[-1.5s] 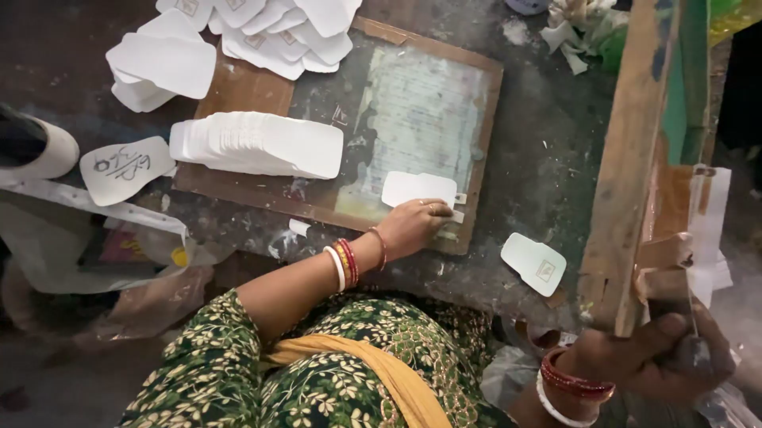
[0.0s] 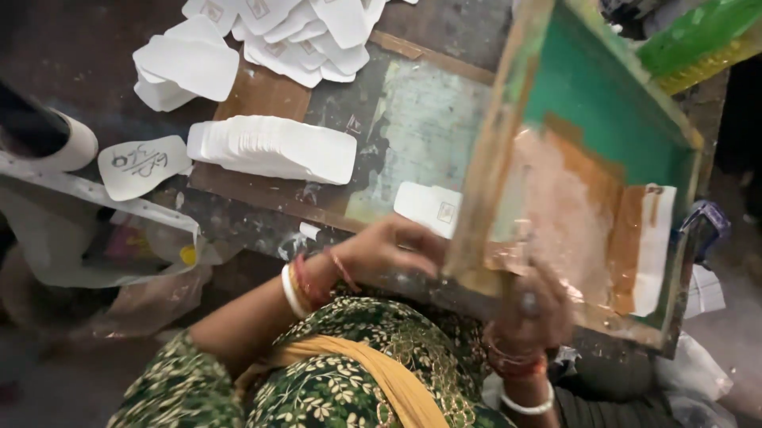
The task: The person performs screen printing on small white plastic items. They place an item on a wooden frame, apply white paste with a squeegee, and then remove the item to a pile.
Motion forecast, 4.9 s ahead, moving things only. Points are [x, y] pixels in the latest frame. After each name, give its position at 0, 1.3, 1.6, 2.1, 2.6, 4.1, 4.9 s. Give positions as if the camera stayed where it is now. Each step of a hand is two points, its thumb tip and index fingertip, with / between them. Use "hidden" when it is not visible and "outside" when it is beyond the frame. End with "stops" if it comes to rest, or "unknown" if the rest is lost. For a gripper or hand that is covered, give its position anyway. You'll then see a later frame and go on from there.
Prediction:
wooden printing screen with green mesh: [577, 178] [652, 177] [634, 174] [548, 190] [547, 190] [665, 185] [543, 191]
small squeegee: [514, 271] [665, 287] [612, 293] [451, 161] [454, 247] [684, 296] [449, 196]
flat white plastic piece: [317, 152] [432, 202] [401, 193] [401, 193] [401, 193] hidden hidden
flat white plastic piece: hidden [317, 152] [317, 152] [317, 152] [317, 152] [426, 204] [393, 195]
left hand: [431, 278]/[428, 265] [443, 243]/[457, 232] [448, 270]/[465, 263] [401, 268]/[374, 255] [401, 270]/[392, 256] [439, 243]/[451, 235] [399, 268]/[375, 256]
right hand: [525, 277]/[531, 273] [667, 329]/[685, 326] [609, 301]/[613, 300] [456, 171]/[451, 155] [460, 267]/[456, 249] [692, 335]/[709, 331] [450, 209]/[448, 201]

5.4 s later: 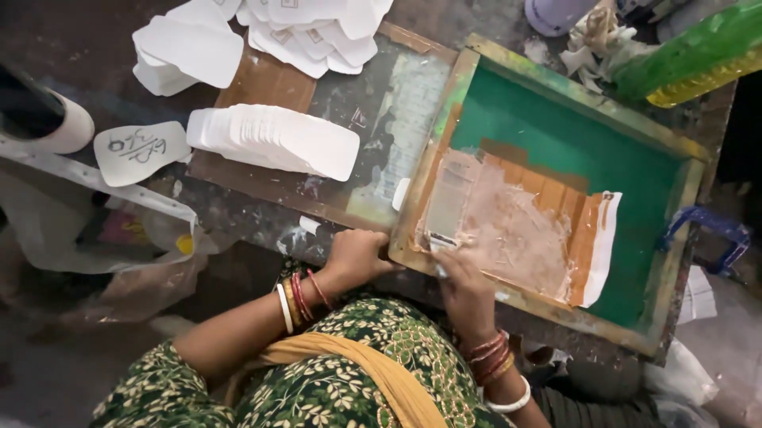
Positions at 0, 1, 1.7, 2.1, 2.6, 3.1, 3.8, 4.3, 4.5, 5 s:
wooden printing screen with green mesh: [555, 196] [693, 186] [712, 205] [720, 209] [607, 176] [561, 196] [632, 172] [672, 182] [692, 191] [692, 188]
small squeegee: [443, 244] [704, 315] [730, 324] [742, 320] [543, 273] [459, 179] [581, 280] [672, 308] [691, 318] [698, 310]
flat white plastic piece: [321, 147] [328, 148] [446, 189] [448, 197] [439, 198] [439, 198] [454, 211] hidden hidden hidden
flat white plastic piece: hidden hidden [320, 144] [320, 144] [320, 144] [320, 144] [320, 144] [322, 146] [413, 194] [360, 149]
left hand: [399, 267]/[380, 253] [351, 181]/[348, 165] [447, 228]/[462, 217] [450, 237]/[458, 231] [438, 263]/[443, 262] [404, 265]/[381, 249] [426, 189]/[423, 170] [347, 187]/[340, 171] [427, 241]/[439, 224] [393, 176]/[392, 168]
right hand: [444, 276]/[437, 252] [704, 360]/[722, 356] [746, 368]/[760, 368] [751, 366]/[761, 364] [542, 273]/[554, 273] [459, 203]/[451, 188] [595, 303]/[610, 301] [676, 358]/[691, 355] [689, 374]/[716, 368] [709, 360]/[721, 359]

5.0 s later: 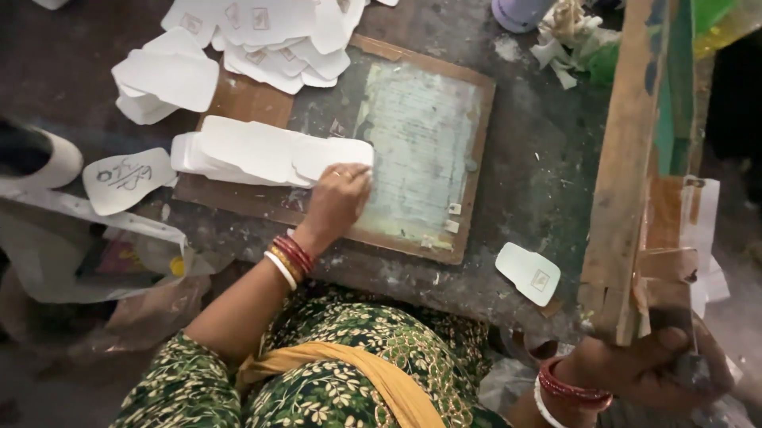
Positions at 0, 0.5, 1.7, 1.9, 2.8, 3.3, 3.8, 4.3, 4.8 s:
wooden printing screen with green mesh: [649, 166] [660, 168] [534, 183] [532, 193] [614, 160] [621, 171] [640, 177] [553, 165] [526, 183]
small squeegee: [668, 285] [674, 285] [446, 216] [435, 180] [621, 273] [628, 285] [648, 287] [485, 260] [442, 246]
flat white plastic piece: [336, 160] [425, 179] [385, 196] [385, 196] [423, 210] hidden hidden hidden hidden
flat white plastic piece: [321, 160] [335, 161] [335, 161] [335, 161] [335, 161] [364, 185] [414, 206] [378, 195] [378, 195]
left hand: [370, 184]/[369, 176] [437, 216]/[453, 205] [397, 270]/[371, 255] [393, 279]/[371, 261] [410, 196]/[406, 182] [391, 220]/[396, 208] [428, 244]/[443, 232] [411, 246]/[407, 253] [392, 273]/[364, 257]
right hand: [681, 333]/[696, 332] [689, 324]/[698, 324] [443, 216]/[444, 211] [439, 194]/[432, 179] [632, 317]/[647, 318] [635, 333]/[649, 328] [660, 333]/[678, 331] [482, 258]/[488, 250] [436, 246]/[450, 249]

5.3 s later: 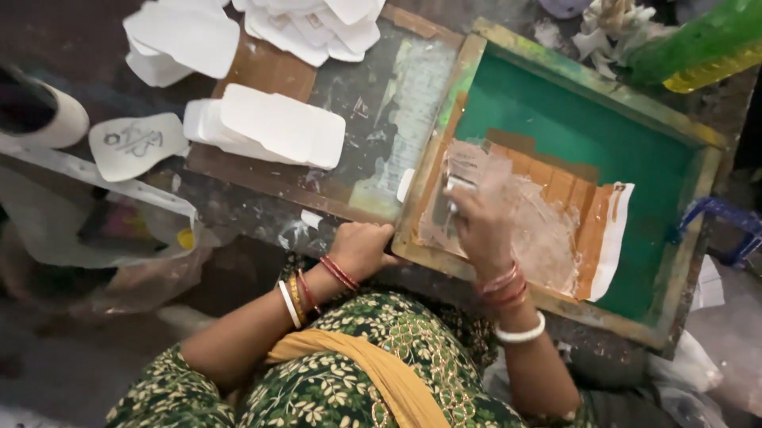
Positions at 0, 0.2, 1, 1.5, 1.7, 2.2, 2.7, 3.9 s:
wooden printing screen with green mesh: [562, 187] [556, 185] [693, 183] [690, 196] [693, 193] [693, 191] [714, 202] [651, 178]
small squeegee: [460, 187] [445, 237] [701, 323] [697, 338] [713, 333] [698, 320] [720, 333] [586, 286]
flat white plastic piece: [406, 185] [406, 185] [451, 203] hidden hidden hidden hidden hidden
flat white plastic piece: [306, 134] [306, 134] [306, 134] [307, 141] [307, 138] [365, 159] [411, 191] [443, 199]
left hand: [402, 263]/[381, 244] [398, 264]/[376, 246] [427, 173]/[427, 165] [335, 181]/[339, 165] [337, 169]/[332, 167] [393, 187]/[394, 175] [419, 225]/[432, 212] [460, 275]/[467, 271]
right hand: [457, 211]/[446, 191] [442, 264]/[434, 241] [699, 377]/[722, 375] [693, 383]/[725, 381] [705, 379]/[733, 379] [716, 368]/[733, 371] [723, 380]/[740, 380] [596, 303]/[605, 302]

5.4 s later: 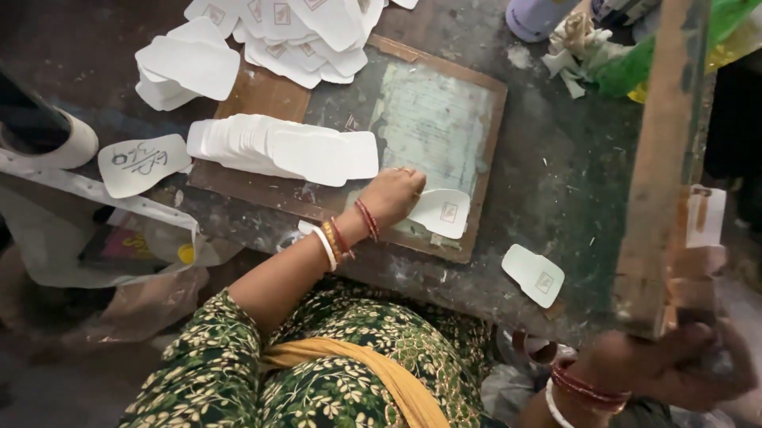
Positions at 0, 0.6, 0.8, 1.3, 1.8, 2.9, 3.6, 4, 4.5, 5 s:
wooden printing screen with green mesh: [673, 166] [693, 192] [686, 194] [682, 202] [685, 192] [554, 198] [653, 167] [680, 181] [681, 178] [696, 194]
small squeegee: [694, 285] [713, 314] [712, 306] [703, 307] [704, 299] [454, 184] [658, 290] [707, 298] [711, 297] [722, 302]
flat white plastic piece: [344, 156] [391, 171] [432, 184] [430, 208] [432, 202] hidden [438, 210] [437, 219] [420, 69] hidden
flat white plastic piece: [308, 156] [308, 156] [308, 156] [308, 156] [308, 156] [308, 156] [308, 156] [308, 156] [308, 156] [438, 175]
left hand: [419, 196]/[418, 185] [410, 206]/[423, 191] [446, 219]/[456, 210] [448, 241]/[455, 231] [445, 236]/[455, 227] [399, 270]/[379, 254] [427, 197]/[423, 198] [429, 188]/[427, 186] [381, 76]/[380, 81] [432, 218]/[447, 206]
right hand: [707, 329]/[712, 332] [720, 358]/[734, 360] [710, 359]/[743, 361] [722, 355]/[735, 352] [713, 350]/[730, 344] [452, 216]/[444, 202] [655, 316]/[664, 316] [709, 348]/[722, 342] [713, 342]/[747, 347] [729, 350]/[759, 354]

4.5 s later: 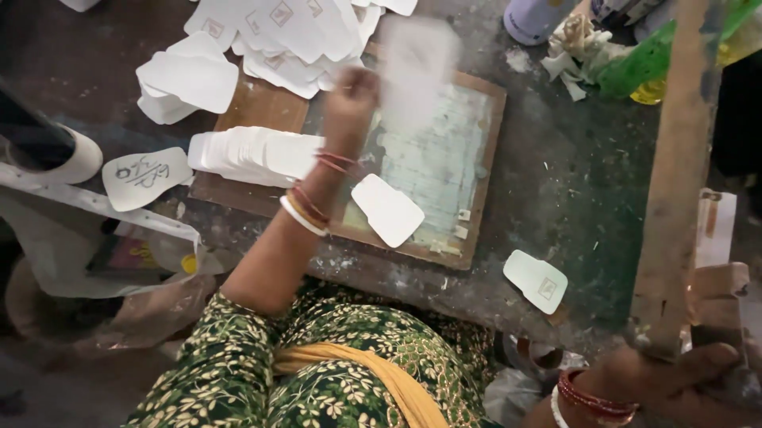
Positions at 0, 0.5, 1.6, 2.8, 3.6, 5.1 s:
wooden printing screen with green mesh: [685, 178] [701, 195] [697, 196] [547, 203] [664, 179] [676, 177]
small squeegee: [718, 303] [730, 308] [723, 304] [452, 190] [685, 297] [694, 304]
flat white plastic piece: [388, 209] [426, 182] [437, 201] [399, 203] [443, 216] hidden
flat white plastic piece: [298, 156] [298, 156] [298, 156] [298, 156] [298, 156] [426, 204]
left hand: [376, 80]/[376, 84] [432, 221]/[447, 209] [454, 238]/[463, 229] [399, 279]/[379, 264] [421, 199]/[416, 186] [443, 248]/[450, 246]
right hand: [720, 351]/[756, 356] [736, 359]/outside [736, 355]/[756, 351] [457, 207]/[452, 195] [693, 341]/[714, 342] [711, 340]/[723, 340]

